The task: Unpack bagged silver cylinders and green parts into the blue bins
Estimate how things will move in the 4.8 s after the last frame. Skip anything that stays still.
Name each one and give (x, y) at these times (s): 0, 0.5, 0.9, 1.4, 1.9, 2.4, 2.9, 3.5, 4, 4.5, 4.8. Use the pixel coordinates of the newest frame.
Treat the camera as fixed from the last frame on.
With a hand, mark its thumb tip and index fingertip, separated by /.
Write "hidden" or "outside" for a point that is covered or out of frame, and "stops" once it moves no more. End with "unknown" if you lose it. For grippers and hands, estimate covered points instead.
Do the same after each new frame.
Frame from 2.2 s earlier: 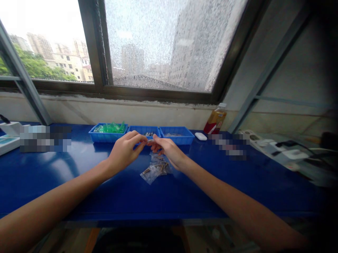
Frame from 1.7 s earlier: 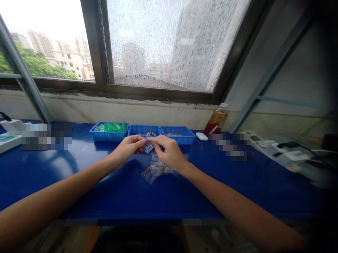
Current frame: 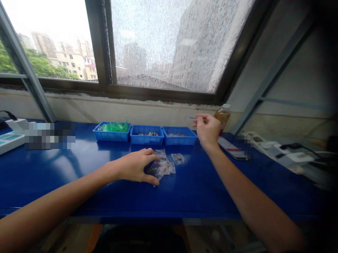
small clear bag of parts: (155, 169) (153, 142) (157, 145) (154, 136) (153, 137) (157, 142) (184, 128) hidden hidden hidden hidden
small clear bag of parts: hidden hidden hidden hidden hidden hidden (159, 156) (158, 142) (152, 137) (155, 141) (152, 140)
left hand: (158, 180)/(161, 160) (151, 145)/(149, 143) (155, 155)/(159, 151) (151, 138)/(151, 142) (151, 138)/(153, 145) (153, 145)/(155, 144) (160, 158)/(163, 149) (151, 142)/(154, 143) (149, 137)/(149, 143) (153, 147)/(156, 145) (150, 136)/(153, 145)
right hand: (196, 115)/(193, 117) (158, 135)/(158, 149) (156, 140)/(156, 145) (154, 142)/(152, 144) (158, 140)/(154, 142) (159, 138)/(155, 146) (181, 126)/(181, 127) (162, 132)/(159, 146) (157, 145)/(148, 147) (156, 140)/(154, 143) (158, 143)/(150, 141)

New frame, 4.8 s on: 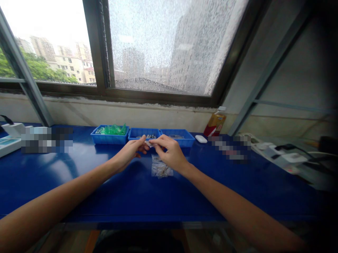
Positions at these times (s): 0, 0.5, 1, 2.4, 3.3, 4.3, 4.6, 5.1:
small clear bag of parts: (149, 143) (156, 144) (175, 133) hidden hidden hidden hidden hidden
small clear bag of parts: hidden hidden (158, 160) (153, 145) hidden hidden hidden hidden
small clear bag of parts: hidden hidden hidden hidden (161, 159) (153, 140) (150, 141) (178, 125)
left hand: (147, 139)/(150, 148) (151, 149)/(156, 148) (155, 163)/(157, 164) (150, 146)/(152, 149) (158, 163)/(162, 156) (150, 143)/(153, 145) (148, 143)/(148, 144) (162, 163)/(160, 155)
right hand: (155, 145)/(147, 144) (156, 139)/(155, 148) (171, 132)/(173, 135) (154, 146)/(151, 149) (174, 131)/(175, 128) (158, 143)/(155, 141) (155, 144)/(152, 147) (177, 127)/(176, 127)

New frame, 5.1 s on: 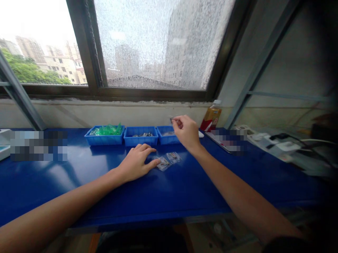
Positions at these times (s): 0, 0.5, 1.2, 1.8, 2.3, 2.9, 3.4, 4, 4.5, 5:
small clear bag of parts: (158, 161) (150, 149) (145, 147) (146, 143) (149, 139) (151, 142) (168, 131) hidden hidden hidden
small clear bag of parts: (163, 164) (163, 164) (163, 164) (163, 164) (163, 164) (163, 164) (147, 150) (151, 142) (147, 143) (179, 121)
left hand: (159, 161)/(157, 152) (147, 148)/(147, 149) (145, 140)/(145, 142) (144, 138)/(145, 145) (147, 146)/(149, 143) (146, 144)/(149, 144) (147, 153)/(146, 151) (146, 144)/(149, 147) (144, 145)/(144, 144) (162, 158)/(162, 154)
right hand: (172, 123)/(171, 124) (152, 136)/(155, 148) (146, 145)/(147, 147) (153, 143)/(148, 143) (152, 138)/(150, 142) (151, 136)/(150, 146) (163, 130)/(165, 131) (153, 140)/(152, 142) (149, 140)/(148, 147) (175, 123)/(174, 119)

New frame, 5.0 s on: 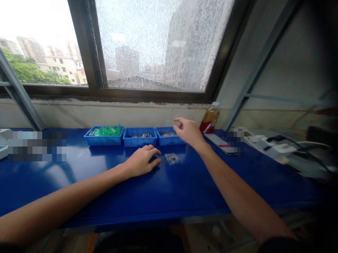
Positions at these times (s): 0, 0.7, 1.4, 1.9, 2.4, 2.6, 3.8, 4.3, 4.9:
blue plastic bin: (140, 137) (140, 137) (140, 137) (140, 137) (140, 137) (140, 137) (143, 145) (145, 144) (142, 142)
small clear bag of parts: (172, 159) (149, 144) (147, 139) (152, 137) hidden hidden hidden hidden hidden
pile of silver cylinders: (144, 136) (144, 136) (144, 136) (144, 136) (144, 136) (144, 136) (145, 146) (143, 143) (141, 141)
left hand: (160, 159)/(161, 155) (149, 147)/(149, 147) (143, 136)/(147, 143) (147, 144)/(150, 144) (145, 153)/(149, 154) (146, 150)/(148, 151) (146, 160)/(140, 148) (143, 149)/(135, 145) (142, 146)/(139, 140)
right hand: (174, 124)/(173, 121) (149, 139)/(148, 147) (155, 140)/(151, 142) (155, 136)/(153, 140) (154, 157)/(155, 152) (155, 150)/(155, 151) (183, 136)/(182, 137) (183, 139)/(176, 136) (178, 133)/(178, 131)

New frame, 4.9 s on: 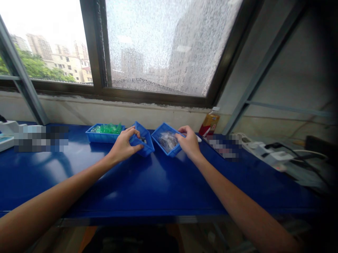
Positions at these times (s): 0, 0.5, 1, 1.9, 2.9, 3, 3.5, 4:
blue plastic bin: (167, 139) (167, 139) (162, 136) (159, 135) (158, 133) stops
pile of silver cylinders: (142, 140) hidden hidden hidden hidden hidden (150, 151) (143, 153)
left hand: (141, 145)/(139, 138) (145, 141)/(145, 136) (149, 142)/(152, 135) (149, 144)/(151, 130) (148, 146)/(152, 132) (147, 146)/(152, 132) (145, 147)/(150, 134) (136, 150)/(148, 139)
right hand: (177, 134)/(177, 133) (174, 133)/(172, 130) (164, 131)/(164, 128) (157, 135)/(163, 130) (156, 139)/(160, 130) (156, 139)/(160, 130) (157, 139)/(161, 130) (160, 141)/(163, 129)

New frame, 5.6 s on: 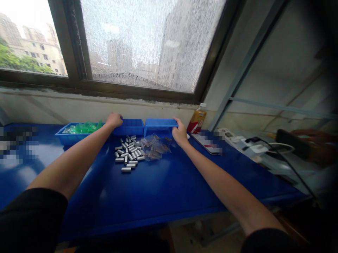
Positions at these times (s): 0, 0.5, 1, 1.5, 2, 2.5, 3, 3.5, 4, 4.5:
blue plastic bin: (161, 126) (167, 123) (156, 129) stops
bunch of green plastic bags: (83, 129) (83, 129) (83, 129) (87, 127) (84, 128) (80, 119) (75, 106) (127, 145) (130, 154) (123, 152)
left hand: (125, 120)/(124, 118) (135, 132)/(135, 131) (135, 136)/(135, 132) (103, 127)/(91, 121) (97, 131)/(84, 122) unknown
right hand: (175, 126)/(173, 117) (177, 121)/(180, 121) (166, 124)/(167, 125) (166, 127)/(165, 128) (167, 127)/(166, 129) (167, 127)/(166, 130) (167, 127)/(167, 130) (150, 130)/(152, 128) (135, 148)/(135, 143) (137, 151)/(138, 146)

